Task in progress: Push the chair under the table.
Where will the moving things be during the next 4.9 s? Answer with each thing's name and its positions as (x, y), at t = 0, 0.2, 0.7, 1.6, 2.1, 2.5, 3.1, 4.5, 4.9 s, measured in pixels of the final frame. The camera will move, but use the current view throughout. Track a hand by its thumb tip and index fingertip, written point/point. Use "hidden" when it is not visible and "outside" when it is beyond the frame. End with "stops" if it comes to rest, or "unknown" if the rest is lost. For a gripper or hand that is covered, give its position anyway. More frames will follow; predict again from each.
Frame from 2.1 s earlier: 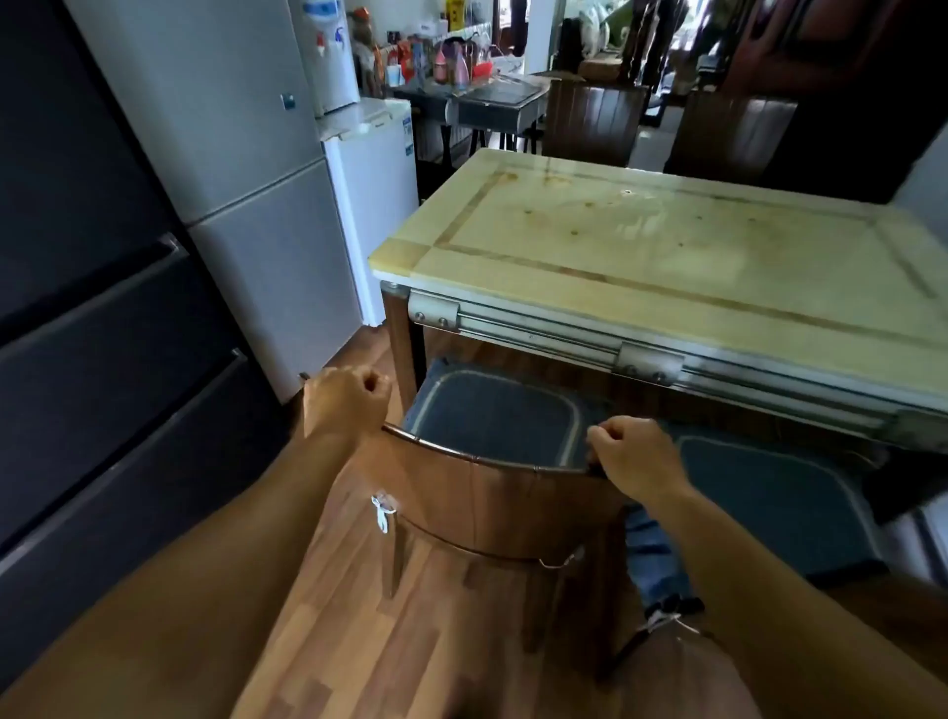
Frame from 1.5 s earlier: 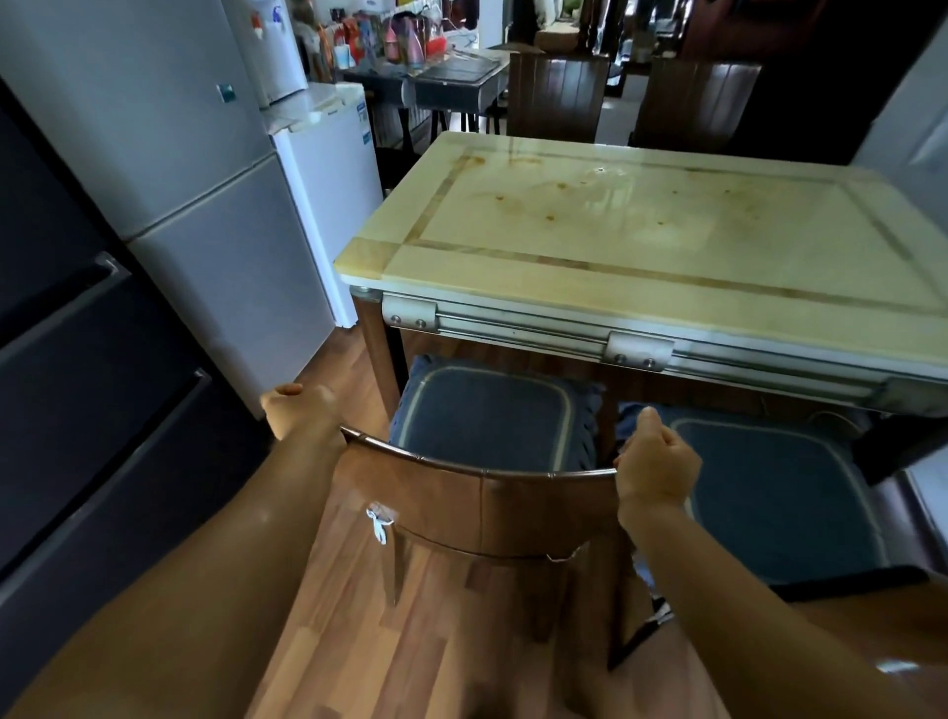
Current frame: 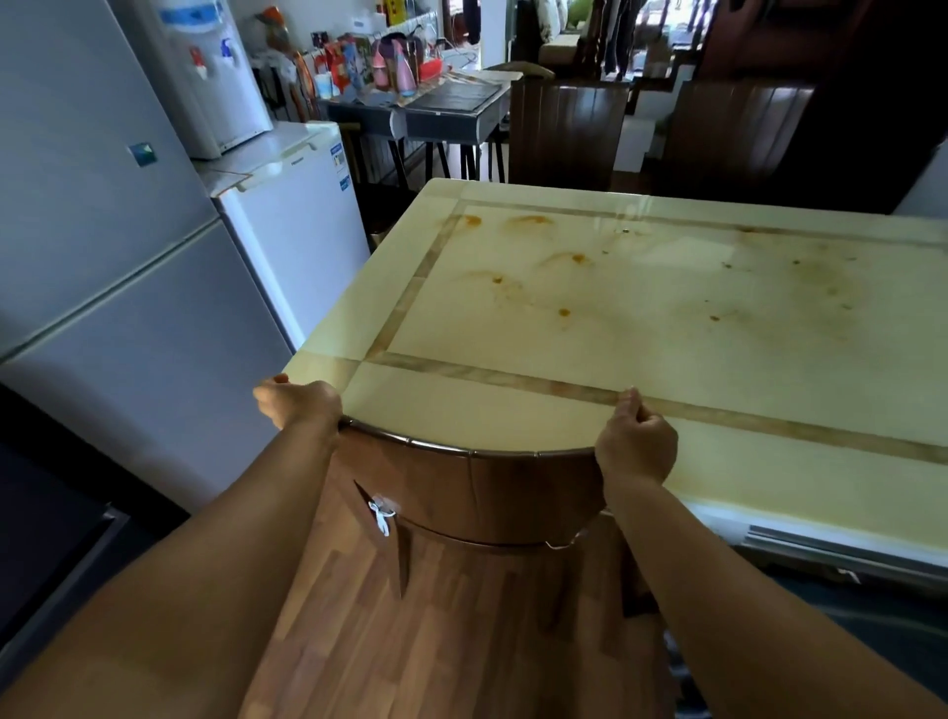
wooden chair with blue cushion: (474, 494) (473, 490) (439, 477) stops
wooden chair with blue cushion: (867, 630) (867, 630) (867, 630) (867, 630) outside outside outside outside outside
left hand: (313, 394)/(293, 378) (350, 406)/(306, 381) (623, 674)/(676, 702) unknown
right hand: (642, 387)/(613, 417) (615, 410)/(624, 403) (801, 693)/(760, 690) unknown

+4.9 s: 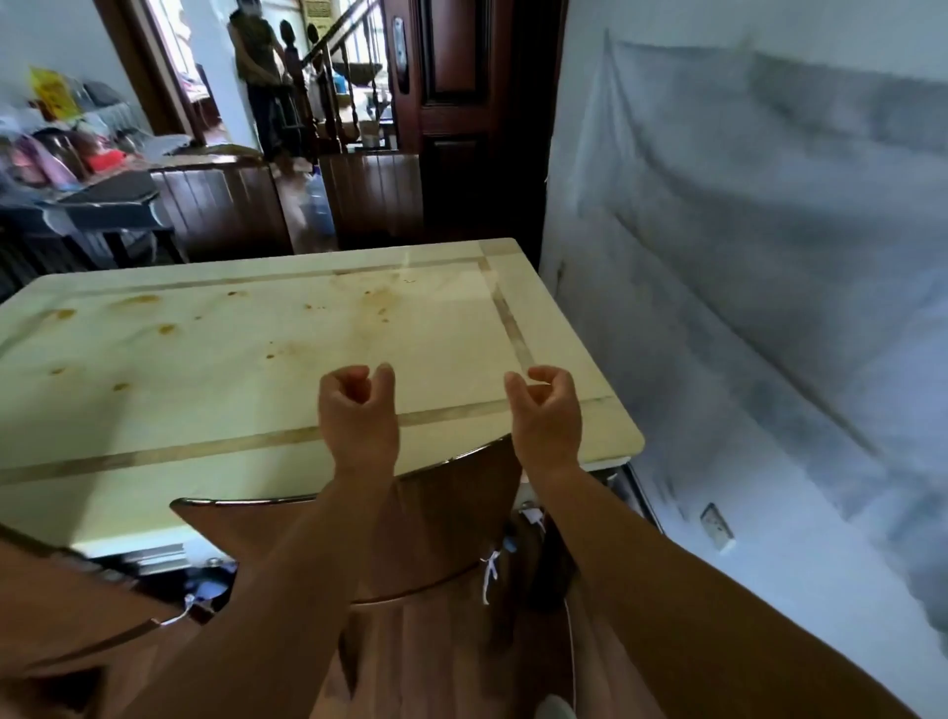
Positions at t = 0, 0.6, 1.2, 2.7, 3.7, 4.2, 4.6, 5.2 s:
left hand: (383, 363)/(368, 369) (623, 306)/(627, 315) (605, 269)/(613, 273) (461, 189)/(460, 191) (425, 148)/(424, 150) (408, 140)/(403, 142) (386, 143)/(382, 148) (382, 154)/(382, 159)
right hand: (510, 369)/(526, 369) (682, 292)/(678, 300) (654, 250)/(644, 260) (467, 181)/(468, 189) (429, 135)/(429, 142) (403, 119)/(405, 124) (370, 120)/(370, 128) (343, 152)/(341, 158)

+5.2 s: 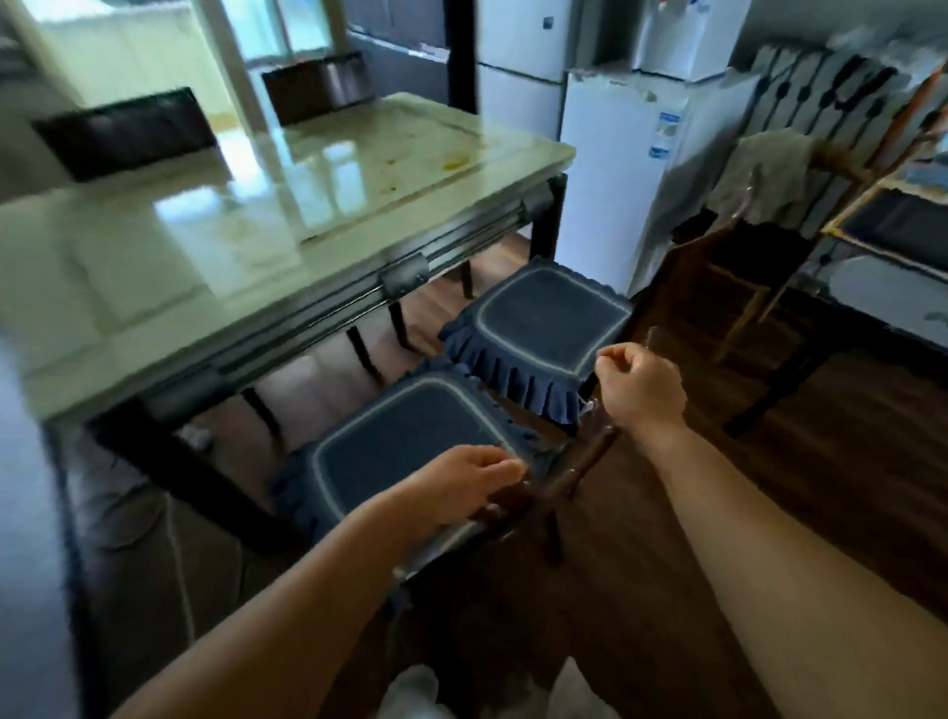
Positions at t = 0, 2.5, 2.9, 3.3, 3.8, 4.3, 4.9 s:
wooden chair with blue cushion: (526, 497) (305, 349) (303, 352) (317, 351) (287, 362) stops
left hand: (527, 464)/(537, 478) (82, 299)/(146, 297) (74, 306)/(145, 302) (137, 305)/(124, 327) (385, 236)/(394, 245) (666, 209)/(672, 219) (651, 238)/(680, 237)
right hand: (600, 354)/(597, 358) (347, 190)/(344, 204) (346, 195)/(337, 212) (362, 194)/(358, 217) (452, 188)/(449, 210) (670, 158)/(655, 181) (776, 157)/(759, 160)

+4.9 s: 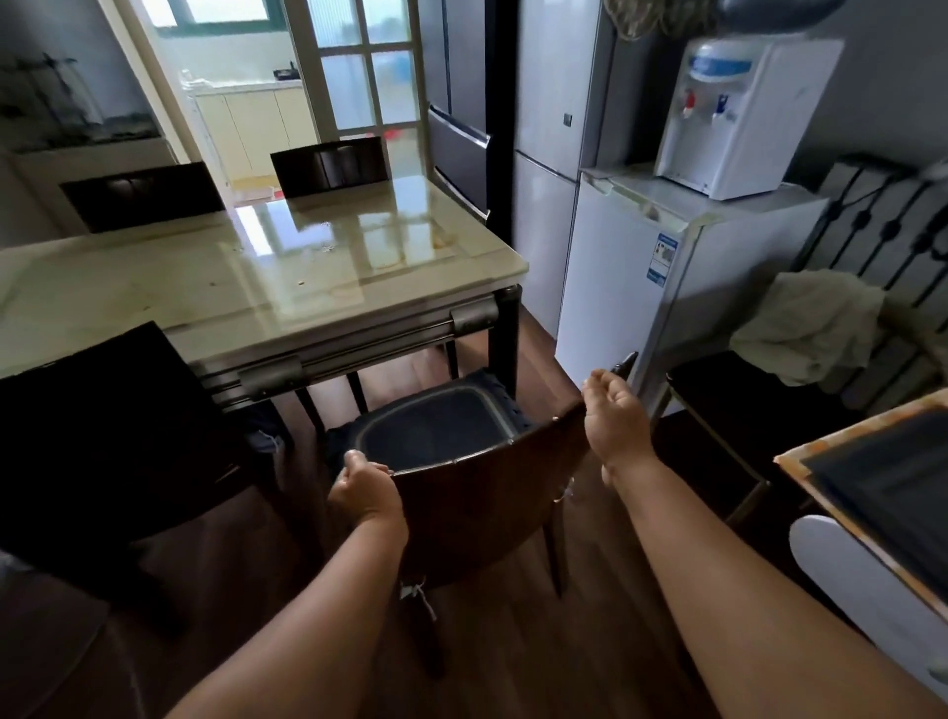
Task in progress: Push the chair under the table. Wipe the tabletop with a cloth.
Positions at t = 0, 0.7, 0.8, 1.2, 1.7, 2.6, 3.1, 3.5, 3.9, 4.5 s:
wooden chair with blue cushion: (489, 497) (384, 417) (377, 398) (370, 341) (376, 298) (383, 292) stops
left hand: (352, 454)/(388, 465) (217, 371)/(236, 376) (217, 351)/(235, 356) (226, 308)/(242, 315) (250, 288)/(267, 290) (343, 254)/(342, 248) (576, 269)/(579, 271) (810, 303)/(817, 312) outside outside
right hand: (590, 374)/(592, 365) (521, 334)/(494, 347) (513, 318)/(484, 329) (482, 269)/(468, 279) (464, 243)/(454, 246) (428, 243)/(425, 246) (626, 263)/(610, 275) (873, 321)/(844, 324) outside outside

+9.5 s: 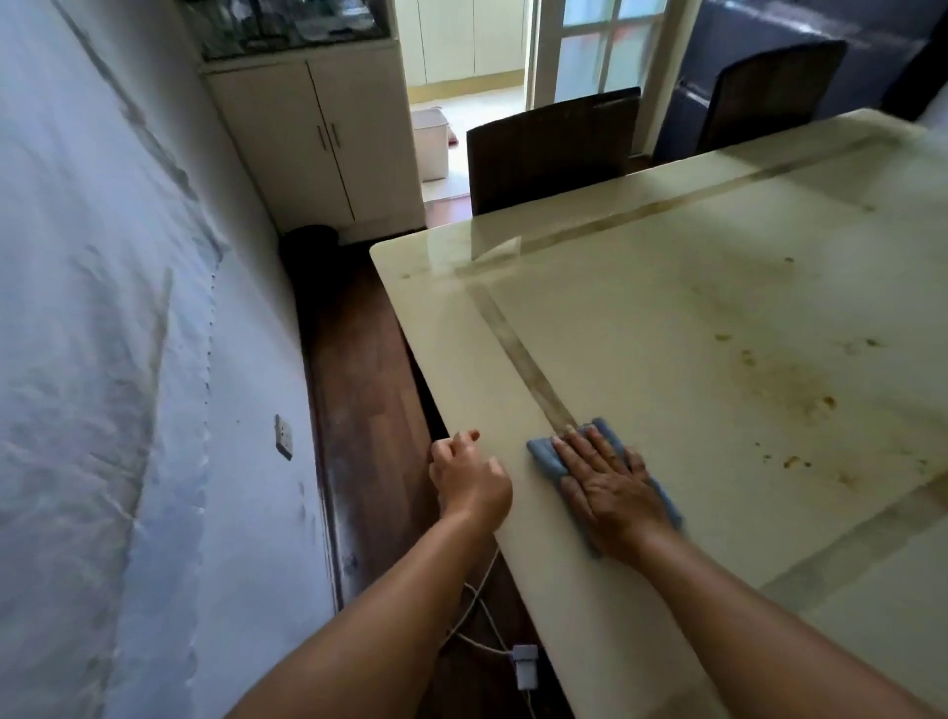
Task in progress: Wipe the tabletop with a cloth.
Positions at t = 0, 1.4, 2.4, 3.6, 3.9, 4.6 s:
folded blue cloth: (600, 482) (524, 265) (741, 294) (751, 433) (849, 472) (793, 565)
left hand: (491, 457)/(476, 432) (515, 289)/(501, 280) (526, 293)/(522, 290) (637, 398)/(636, 382) (650, 417)/(647, 405) (675, 501)/(683, 485)
right hand: (563, 470)/(559, 425) (499, 259)/(502, 236) (712, 281)/(726, 264) (716, 414)/(717, 381) (802, 443)/(822, 413) (747, 539)/(758, 492)

